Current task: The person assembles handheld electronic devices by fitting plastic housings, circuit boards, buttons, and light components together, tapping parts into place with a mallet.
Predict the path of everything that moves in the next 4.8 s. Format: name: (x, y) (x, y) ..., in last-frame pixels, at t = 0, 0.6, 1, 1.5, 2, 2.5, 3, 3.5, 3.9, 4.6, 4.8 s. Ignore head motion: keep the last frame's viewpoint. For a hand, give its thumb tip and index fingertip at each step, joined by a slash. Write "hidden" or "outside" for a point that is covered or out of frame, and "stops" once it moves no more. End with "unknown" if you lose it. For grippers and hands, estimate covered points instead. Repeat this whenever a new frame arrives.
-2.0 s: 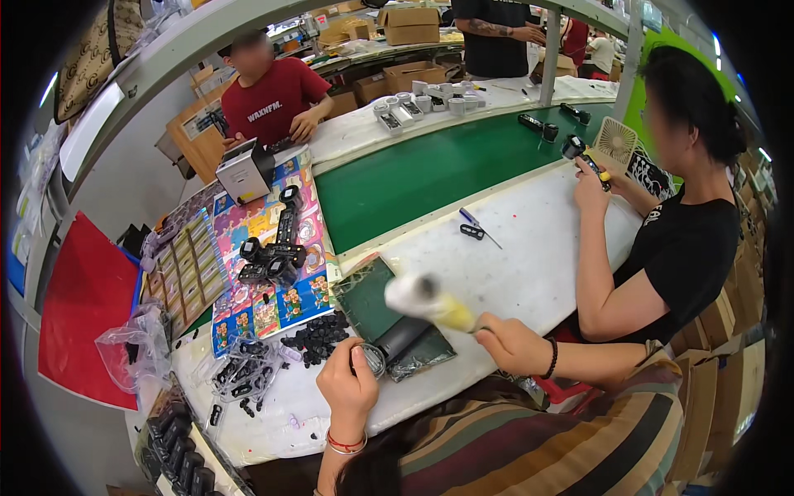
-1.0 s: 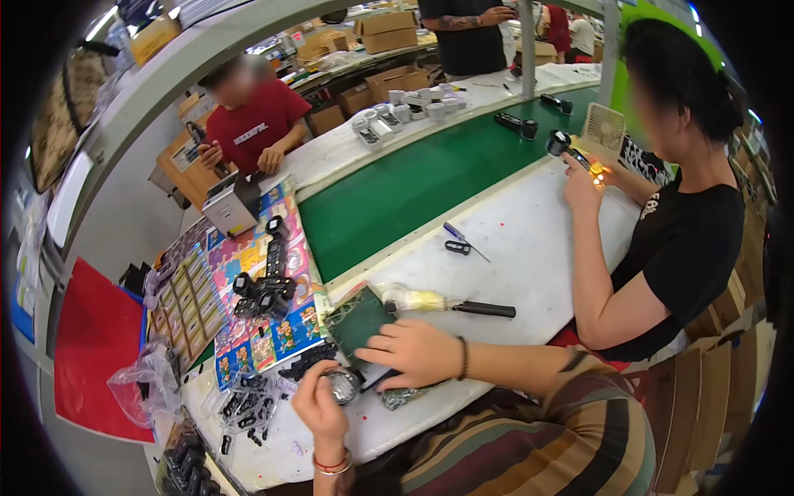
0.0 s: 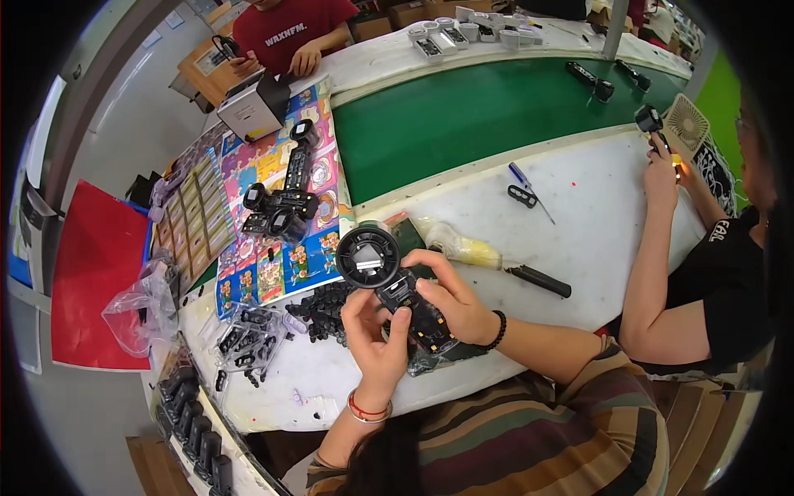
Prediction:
black flashlight with round head: (399, 294) (389, 306) (229, 481) (231, 481) (232, 472) hidden hidden hidden hidden hidden hidden
clear plastic cover with black insert: (221, 379) (221, 379) (221, 379) (221, 379) (224, 376) (340, 361) (433, 328) (442, 329) (435, 340) (437, 335) (431, 341)
small black button strip: hidden hidden hidden hidden hidden (381, 290) (474, 302) (469, 301) (446, 333) hidden hidden
left hand: (403, 310)/(368, 284) (422, 331)/(392, 290) (244, 472)/(227, 475) (233, 469)/(226, 475) (234, 385)/(213, 366) (335, 372)/(342, 345) (432, 350)/(426, 311) (407, 332)/(438, 305) (428, 354)/(421, 327) (379, 281)/(364, 259) (308, 226)/(275, 201)
right hand: (418, 284)/(400, 262) (408, 302)/(393, 267) (456, 330)/(434, 287) (432, 328)/(414, 306) (372, 325)/(367, 320) (387, 297)/(385, 287) (486, 307)/(485, 296) (483, 307)/(484, 298) (458, 335)/(454, 331) (459, 341)/(452, 329) (457, 348)/(445, 338)

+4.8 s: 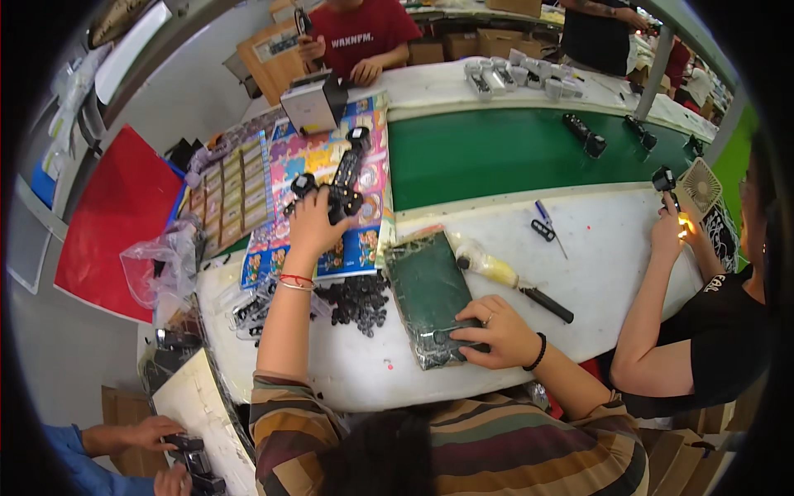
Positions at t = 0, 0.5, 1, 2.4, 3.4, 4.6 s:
plastic-wrapped mallet with yellow and black handle: (511, 279) (511, 279) (511, 279) (601, 338) (526, 338) (543, 333)
black flashlight with round head: (318, 208) (366, 290) (438, 334) stops
left hand: (349, 220)/(323, 191) (354, 293)/(362, 251) (408, 313)/(417, 313) (400, 320)/(411, 313) (399, 323)/(410, 316) (393, 327)/(402, 317)
right hand: (465, 349)/(457, 337) (449, 344)/(456, 287) (452, 349)/(432, 312) (584, 357)/(577, 339) (537, 357)/(536, 350) (550, 352)/(557, 356)

